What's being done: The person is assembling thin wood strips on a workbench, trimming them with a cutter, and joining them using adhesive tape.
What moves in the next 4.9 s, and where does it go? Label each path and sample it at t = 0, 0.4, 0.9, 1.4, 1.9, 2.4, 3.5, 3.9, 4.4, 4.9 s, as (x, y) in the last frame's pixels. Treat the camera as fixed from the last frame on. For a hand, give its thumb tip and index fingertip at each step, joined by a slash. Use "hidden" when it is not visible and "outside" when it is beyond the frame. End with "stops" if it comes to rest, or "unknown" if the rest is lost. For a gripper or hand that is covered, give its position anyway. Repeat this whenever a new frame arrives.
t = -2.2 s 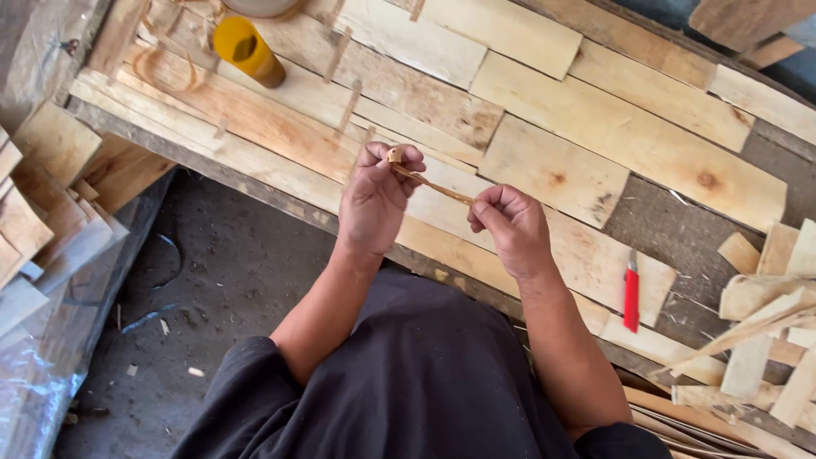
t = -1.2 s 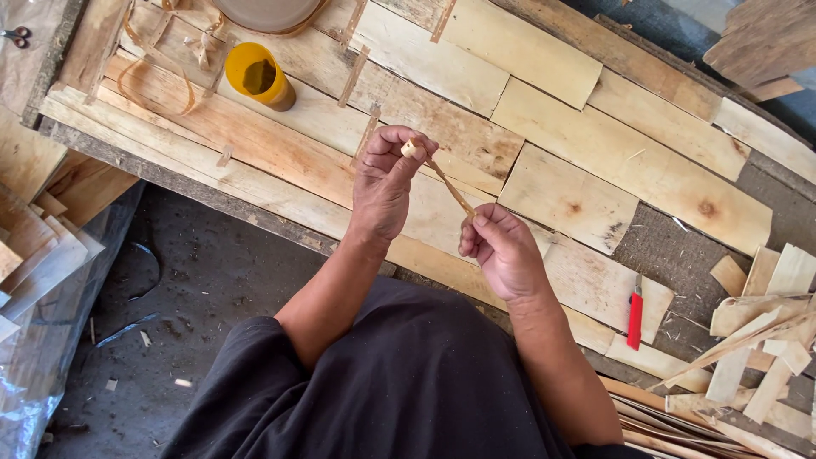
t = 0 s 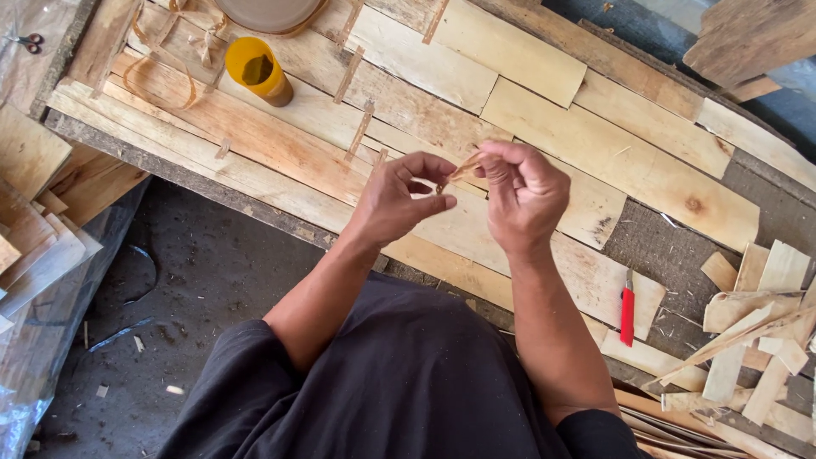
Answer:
strip of brown adhesive tape: (464, 168) (473, 167) (485, 167) (485, 169) (471, 176) (478, 165) (422, 161) (395, 151) (370, 153) (359, 150)
left hand: (454, 203)/(454, 175) (433, 191)/(453, 187) (444, 210)/(455, 208) (452, 218)/(451, 215) (445, 205)/(439, 207) (437, 214)/(422, 201) (409, 187)/(406, 187) (382, 192)/(382, 200) (355, 148)/(350, 124) (365, 150)/(364, 146)
right hand: (479, 160)/(480, 155) (476, 163)/(509, 125) (487, 165)/(510, 124) (484, 176)/(510, 134) (474, 165)/(499, 141) (486, 159)/(517, 128) (428, 148)/(427, 134) (404, 121)/(413, 103) (377, 102)/(382, 102) (357, 115)/(362, 96)

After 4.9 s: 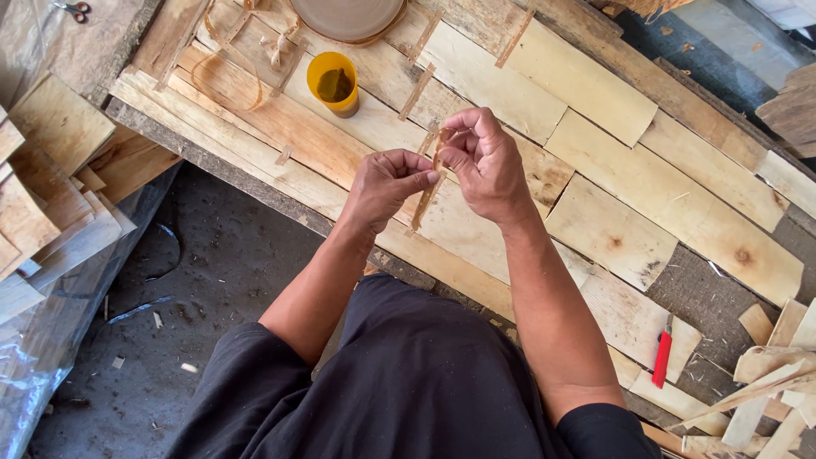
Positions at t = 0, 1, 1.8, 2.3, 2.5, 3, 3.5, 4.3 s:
strip of brown adhesive tape: (432, 177) (431, 155) (436, 137) (514, 111) (539, 131) (583, 174) (513, 205) (518, 201)
yellow plastic cup: (333, 83) (333, 83) (333, 83) (333, 83) (355, 88) (390, 109) (499, 210) (503, 209)
left hand: (435, 175)/(433, 170) (428, 163)/(423, 155) (429, 166)/(435, 140) (370, 134)/(311, 81) (382, 116)/(318, 48) (402, 128)/(361, 70) (488, 228)/(487, 162) (492, 225)/(491, 223)
right hand: (441, 144)/(449, 127) (437, 144)/(450, 124) (452, 123)/(472, 110) (539, 100)/(574, 89) (565, 121)/(602, 112) (610, 166)/(647, 163) (534, 186)/(553, 176) (539, 189)/(561, 177)

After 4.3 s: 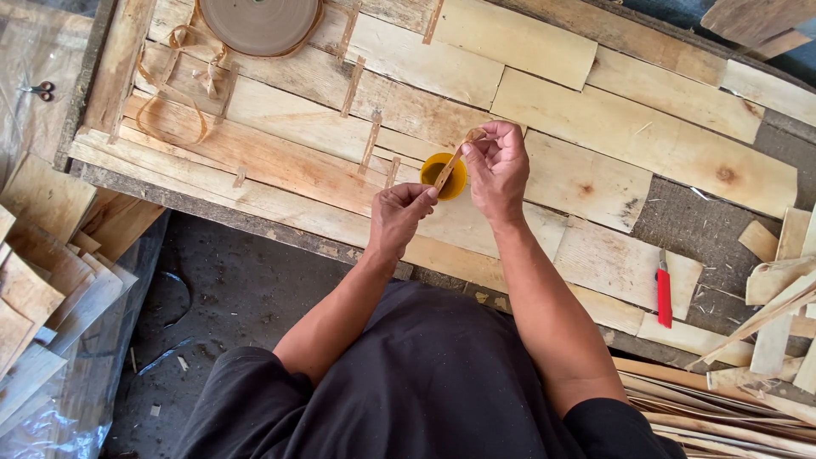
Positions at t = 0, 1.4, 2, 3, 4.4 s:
strip of brown adhesive tape: (451, 163) (435, 192) (437, 176) (442, 164) (430, 196)
left hand: (435, 192)/(435, 192) (422, 183)/(395, 161) (434, 168)/(424, 160) (432, 162)/(426, 155) (438, 174)/(425, 160)
right hand: (465, 145)/(482, 128) (437, 171)/(436, 166) (445, 163)/(436, 162) (448, 136)/(447, 139) (442, 163)/(431, 158)

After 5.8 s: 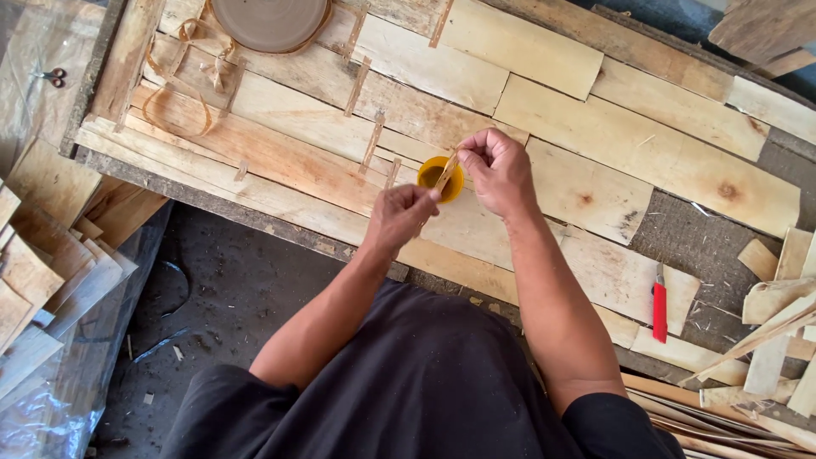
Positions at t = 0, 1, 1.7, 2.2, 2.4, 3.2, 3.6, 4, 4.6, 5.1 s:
strip of brown adhesive tape: (447, 171) (433, 181) (432, 196) (342, 192) (271, 191) (305, 214) (327, 199) (412, 186) (497, 158) (509, 125)
yellow plastic cup: (440, 179) (440, 179) (440, 179) (440, 179) (425, 184) (311, 120) (315, 128) stops
left hand: (437, 190)/(438, 203) (434, 202)/(436, 214) (432, 215)/(434, 225) (331, 218)/(336, 209) (265, 218)/(268, 209) (286, 235)/(281, 254) (309, 211)/(303, 226) (391, 194)/(381, 209) (468, 182)/(466, 188) (490, 157)/(486, 159)
right hand: (460, 153)/(463, 151) (427, 185)/(448, 150) (436, 185)/(450, 166) (419, 230)/(435, 145) (420, 209)/(430, 148) (309, 146)/(309, 83) (345, 132)/(357, 100) (431, 170)/(429, 174) (533, 128)/(537, 131) (529, 90)/(532, 93)

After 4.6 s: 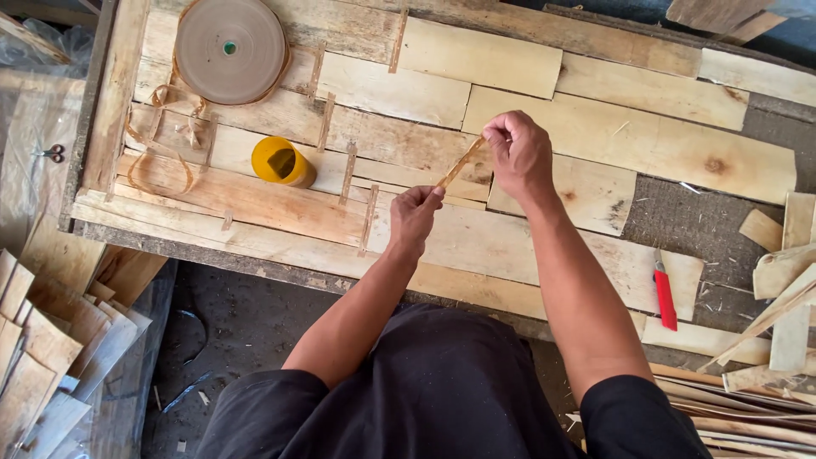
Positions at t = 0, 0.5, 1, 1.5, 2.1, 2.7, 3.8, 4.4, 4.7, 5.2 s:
strip of brown adhesive tape: (462, 162) (475, 125) (466, 114) (464, 114) (466, 114) (469, 106) (464, 111) (466, 118) (468, 117) (466, 110)
left hand: (440, 189)/(441, 195) (464, 159)/(461, 161) (459, 147)/(459, 152) (458, 144)/(459, 150) (460, 143)/(460, 151) (462, 141)/(463, 148) (454, 147)/(456, 152) (458, 152)/(458, 161) (471, 158)/(467, 156) (444, 151)/(443, 146)
right hand: (487, 128)/(492, 130) (485, 89)/(489, 91) (471, 79)/(475, 79) (468, 80)/(474, 79) (469, 82)/(481, 78) (458, 132)/(477, 87) (453, 143)/(475, 89) (456, 147)/(476, 91) (457, 149)/(478, 87) (459, 144)/(474, 82)

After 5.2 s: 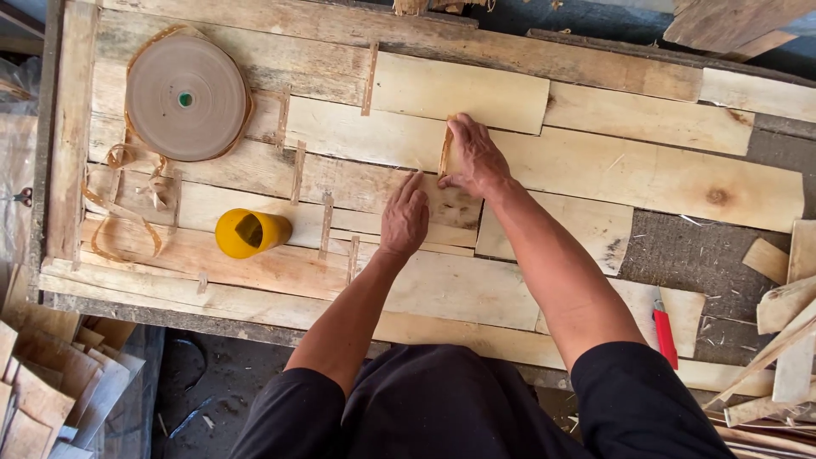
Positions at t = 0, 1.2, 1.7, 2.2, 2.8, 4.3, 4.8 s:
left hand: (423, 201)/(422, 195) (436, 200)/(440, 191) (435, 214)/(441, 198) (432, 219)/(436, 209) (430, 219)/(436, 205) (432, 214)/(434, 205) (418, 199)/(418, 192)
right hand: (440, 188)/(453, 120) (481, 151)/(446, 122) (468, 148)/(448, 113) (452, 118)/(456, 109) (446, 120)/(452, 119) (454, 160)/(472, 123) (462, 159)/(477, 122)

